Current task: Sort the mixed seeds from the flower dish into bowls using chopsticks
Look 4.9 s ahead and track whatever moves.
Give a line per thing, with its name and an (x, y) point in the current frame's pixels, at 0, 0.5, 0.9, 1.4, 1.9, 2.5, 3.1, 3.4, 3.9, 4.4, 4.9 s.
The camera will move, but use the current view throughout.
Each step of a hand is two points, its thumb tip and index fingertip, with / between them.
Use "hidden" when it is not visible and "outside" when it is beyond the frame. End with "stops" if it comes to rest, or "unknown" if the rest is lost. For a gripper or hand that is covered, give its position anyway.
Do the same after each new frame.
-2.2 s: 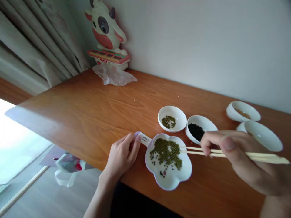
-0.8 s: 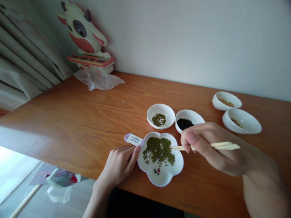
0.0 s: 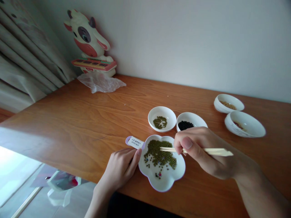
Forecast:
pair of light wooden chopsticks: (194, 151) (192, 152) (191, 151) (191, 153) (189, 152) (190, 151) (190, 151) (190, 151) (189, 148) stops
right hand: (180, 142)/(184, 159) (184, 144)/(184, 160) (184, 143)/(180, 158) (181, 144)/(183, 161) (180, 144)/(182, 159) (185, 141)/(182, 159) (185, 143)/(181, 159) (186, 142)/(183, 160) (187, 136)/(183, 156) (186, 136)/(185, 156) (183, 137)/(182, 156)

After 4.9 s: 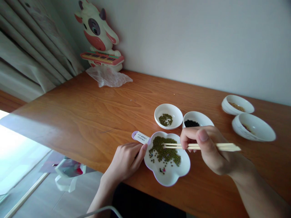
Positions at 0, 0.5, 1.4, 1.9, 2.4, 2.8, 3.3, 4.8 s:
pair of light wooden chopsticks: (199, 147) (198, 146) (199, 147) (198, 148) (198, 149) (198, 149) (198, 149) (199, 153)
right hand: (196, 134)/(190, 154) (195, 133)/(190, 153) (195, 134)/(190, 155) (195, 137)/(189, 156) (194, 139)/(187, 157) (193, 138)/(188, 156) (192, 137)/(187, 156) (194, 143)/(186, 159)

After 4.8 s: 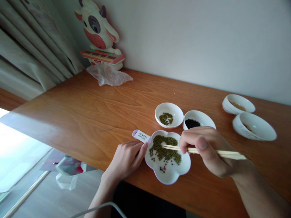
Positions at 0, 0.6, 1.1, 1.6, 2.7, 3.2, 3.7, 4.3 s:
pair of light wooden chopsticks: (200, 151) (197, 154) (197, 154) (211, 155) (205, 176) (220, 139) (208, 146) (201, 152)
right hand: (195, 141)/(187, 157) (186, 145)/(188, 161) (181, 147)/(186, 159) (191, 145)/(196, 161) (181, 165)/(194, 180) (212, 130)/(208, 142) (196, 136)/(196, 149) (186, 144)/(189, 157)

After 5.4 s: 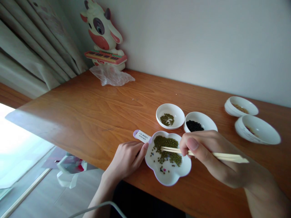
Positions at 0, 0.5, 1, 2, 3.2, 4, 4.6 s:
pair of light wooden chopsticks: (201, 154) (205, 154) (210, 154) (204, 156) (207, 160) (197, 167) (199, 169)

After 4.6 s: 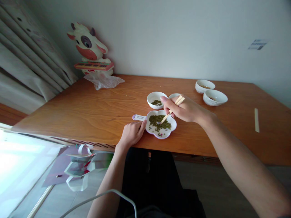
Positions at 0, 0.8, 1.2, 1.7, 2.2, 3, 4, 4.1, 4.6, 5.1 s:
pair of light wooden chopsticks: (172, 109) (172, 111) (173, 111) (174, 111) (172, 111) (184, 112) (176, 97) (177, 96) (176, 97) (173, 97)
right hand: (163, 98)/(168, 116) (161, 99)/(168, 116) (161, 101)/(169, 116) (162, 101)/(170, 116) (161, 100)/(168, 115) (175, 100)/(179, 118) (166, 92)/(173, 105) (167, 91)/(173, 104) (167, 91)/(172, 106) (166, 90)/(169, 107)

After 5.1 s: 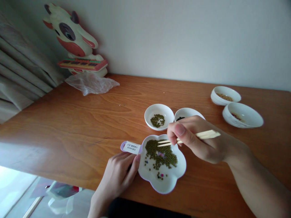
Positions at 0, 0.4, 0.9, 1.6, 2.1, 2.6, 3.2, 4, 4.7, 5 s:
pair of light wooden chopsticks: (187, 139) (187, 140) (186, 143) (186, 143) (184, 144) (182, 144) (184, 143) (183, 143) (181, 144) (180, 144)
right hand: (175, 129)/(178, 149) (172, 130)/(177, 149) (172, 134)/(177, 151) (170, 135)/(176, 151) (169, 137)/(177, 152) (170, 138)/(175, 152) (174, 135)/(178, 151) (173, 134)/(175, 152) stops

